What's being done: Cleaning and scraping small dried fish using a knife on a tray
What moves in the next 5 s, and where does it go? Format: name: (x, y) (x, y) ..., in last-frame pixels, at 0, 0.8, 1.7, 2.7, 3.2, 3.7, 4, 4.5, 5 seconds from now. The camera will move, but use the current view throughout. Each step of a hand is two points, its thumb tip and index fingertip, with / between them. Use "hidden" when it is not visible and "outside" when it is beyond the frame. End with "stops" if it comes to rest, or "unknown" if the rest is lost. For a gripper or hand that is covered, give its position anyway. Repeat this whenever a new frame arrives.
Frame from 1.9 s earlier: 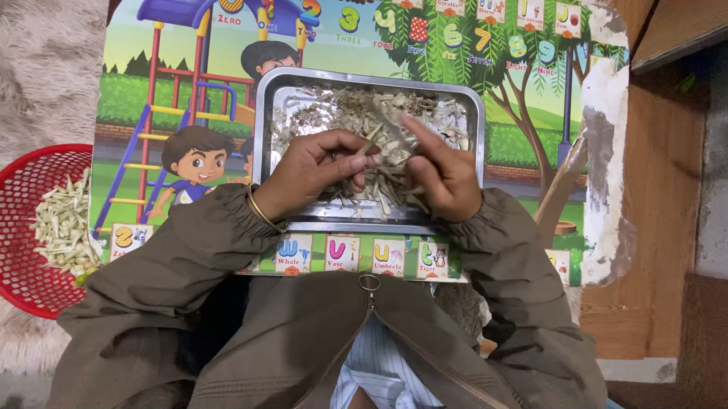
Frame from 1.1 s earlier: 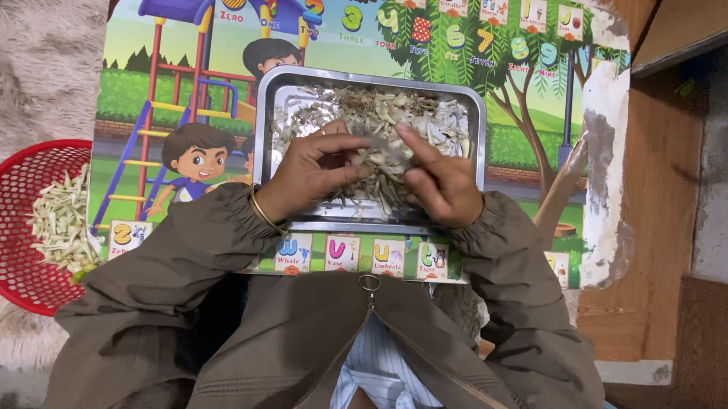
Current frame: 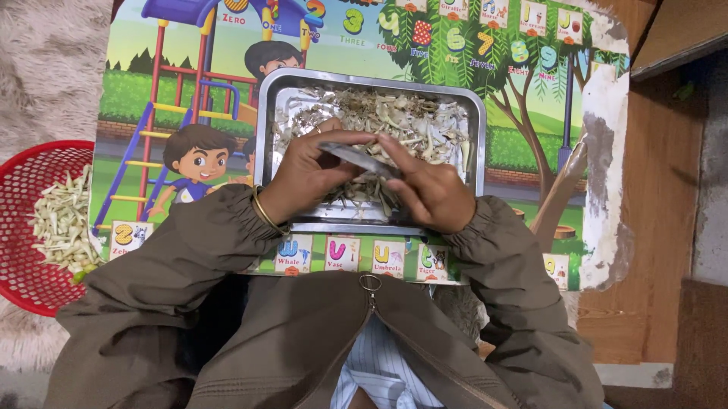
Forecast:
small knife with yellow handle: (375, 167) (380, 156) (370, 169) (394, 152) (371, 163) (408, 130) (403, 128) (374, 163) (403, 129)
small pale dried fish: (348, 165) (349, 153) (348, 149) (348, 146) (355, 149) (363, 148) stops
left hand: (368, 168)/(372, 136) (364, 161)/(364, 133) (362, 155)/(364, 128) (362, 156)/(360, 129) (360, 165)/(366, 137) (365, 158)/(377, 137) (363, 159)/(379, 141) (360, 161)/(372, 131) (359, 160)/(376, 136)
right hand: (393, 182)/(385, 140) (393, 174)/(394, 122) (385, 184)/(382, 129) (407, 166)/(410, 113) (389, 181)/(380, 143) (424, 161)/(419, 123) (418, 151)/(410, 108) (392, 181)/(381, 144) (421, 152)/(416, 104)

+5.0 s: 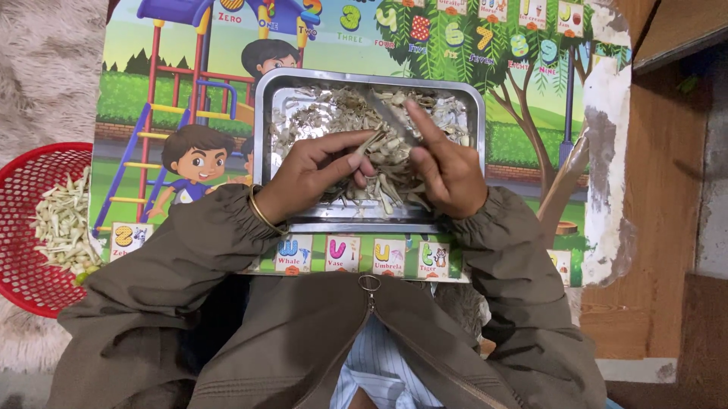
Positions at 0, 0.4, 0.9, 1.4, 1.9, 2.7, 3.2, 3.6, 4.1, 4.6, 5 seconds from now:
small knife with yellow handle: (402, 128) (398, 150) (384, 152) (386, 156) (379, 156) (391, 149) (381, 155) (392, 138) (375, 162) (376, 167) (374, 175)
small pale dried fish: (364, 147) (359, 149) (358, 153) (359, 152) (361, 152) (356, 145) (356, 147) (359, 141) (362, 148) (361, 172) (360, 194)
left hand: (357, 160)/(375, 135) (354, 154)/(374, 132) (354, 154)/(380, 143) (352, 155)/(380, 130) (355, 160)/(373, 128) (356, 156)/(378, 132) (352, 154)/(375, 133) (348, 152)/(375, 133) (353, 158)/(381, 134) (355, 164)/(374, 149) (366, 175)/(380, 160)
right hand: (420, 151)/(414, 103) (408, 169)/(403, 120) (395, 169)/(398, 117) (398, 170)/(402, 118) (396, 171)/(397, 124) (405, 167)/(395, 124) (398, 171)/(396, 125) (405, 158)/(411, 104) (388, 175)/(384, 122) (396, 179)/(379, 143) (395, 196)/(375, 161)

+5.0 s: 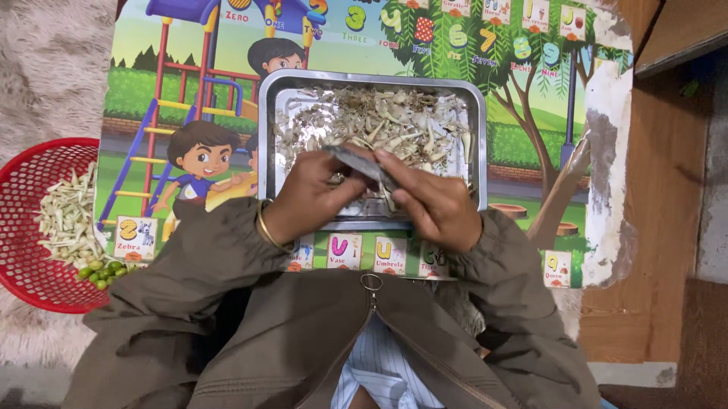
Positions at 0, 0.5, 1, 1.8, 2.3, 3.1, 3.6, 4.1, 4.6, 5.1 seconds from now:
small knife with yellow handle: (375, 172) (370, 198) (414, 146) (415, 119) (436, 81) (392, 149) (425, 128) (419, 127) (386, 160) (395, 149)
small pale dried fish: (361, 191) (360, 218) hidden hidden hidden hidden hidden hidden hidden hidden
left hand: (367, 171)/(381, 157) (378, 214)/(371, 217) (47, 173)/(45, 190) (134, 140)/(120, 124) (406, 137)/(404, 134) (374, 159)/(383, 143) (367, 144)/(387, 136) (374, 154)/(396, 147) (371, 157)/(391, 148) (372, 164)/(390, 147)
right hand: (396, 192)/(376, 157) (387, 226)/(379, 196) (423, 184)/(427, 149) (426, 141)/(436, 121) (450, 92)/(450, 81) (407, 159)/(403, 112) (428, 147)/(420, 103) (423, 147)/(409, 108) (405, 171)/(403, 117) (407, 168)/(398, 126)

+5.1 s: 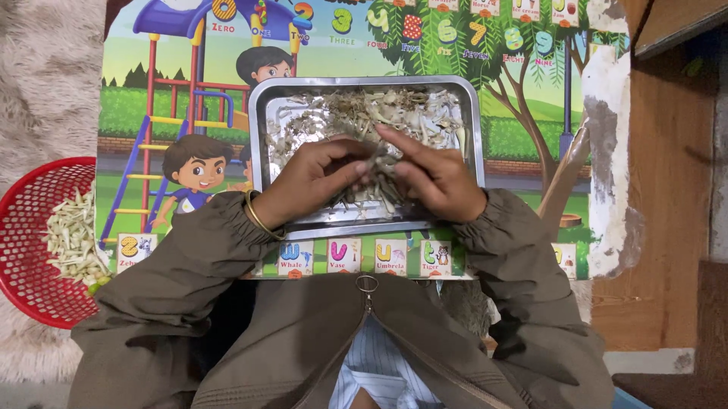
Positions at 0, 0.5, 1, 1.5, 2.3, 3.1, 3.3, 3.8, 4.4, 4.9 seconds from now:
small knife with yellow handle: (384, 151) (399, 146) (388, 146) (381, 164) (390, 144) (399, 138) (392, 130) (379, 166) (372, 161) (402, 136)
left hand: (363, 167)/(380, 149) (365, 171)/(379, 142) (362, 171)/(378, 147) (363, 167)/(378, 138) stops
right hand: (398, 170)/(386, 128) (405, 166)/(398, 116) (403, 168)/(388, 125) (396, 173)/(396, 119) (398, 167)/(386, 127) (408, 164)/(399, 119) (399, 161)/(392, 114) (398, 175)/(395, 120) (389, 174)/(383, 126) (407, 162)/(397, 121)

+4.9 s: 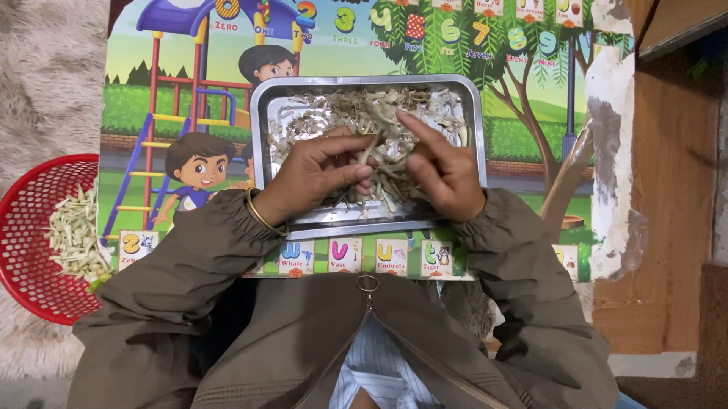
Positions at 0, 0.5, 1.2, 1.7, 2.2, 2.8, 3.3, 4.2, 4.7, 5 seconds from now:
small knife with yellow handle: (404, 136) (373, 165) (381, 158) (397, 142) (385, 154) (374, 165) (403, 121) (383, 146) (402, 131) (395, 141)
left hand: (366, 173)/(378, 138) (368, 177)/(376, 142) (365, 173)/(382, 138) (365, 172)/(379, 145) (366, 174)/(377, 142) (364, 172)/(375, 141) (366, 171)/(377, 140) (368, 171)/(368, 155) (368, 176)/(381, 148) (365, 174)/(378, 145)
right hand: (409, 162)/(399, 121) (390, 177)/(384, 126) (401, 169)/(403, 118) (405, 162)/(405, 110) (395, 167)/(401, 111) (393, 177)/(388, 127) (414, 151)/(414, 104) (404, 165)/(377, 140) (411, 161)/(399, 119) (402, 167)/(388, 125)

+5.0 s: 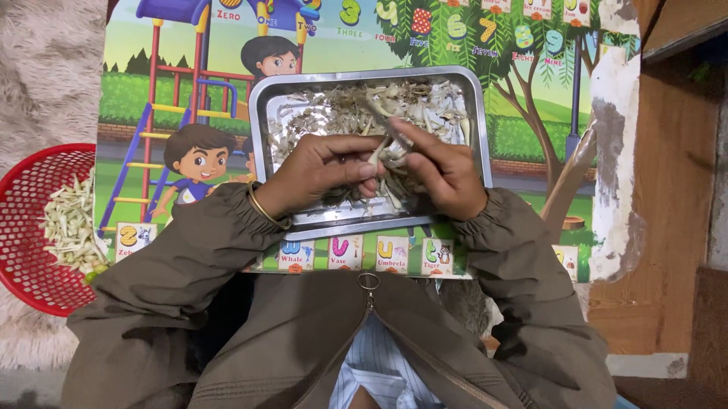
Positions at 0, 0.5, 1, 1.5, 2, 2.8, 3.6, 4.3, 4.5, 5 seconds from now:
small knife with yellow handle: (400, 137) (379, 160) (414, 130) (381, 159) (386, 142) (392, 134) (401, 125) (393, 136) (381, 147) (390, 143)
left hand: (370, 171)/(383, 142) (365, 164)/(379, 136) (363, 164)/(380, 140) (363, 161)/(379, 137) (358, 154)/(374, 136) (365, 158)/(379, 131) (362, 160)/(376, 128) (364, 160)/(377, 125) (364, 161)/(374, 137) (364, 161)/(374, 142)
right hand: (407, 164)/(394, 121) (402, 168)/(401, 117) (416, 154)/(403, 118) (400, 166)/(404, 112) (397, 158)/(384, 117) (407, 155)/(395, 118) (416, 150)/(401, 117) (410, 162)/(395, 127) (400, 169)/(384, 138) (410, 162)/(387, 134)

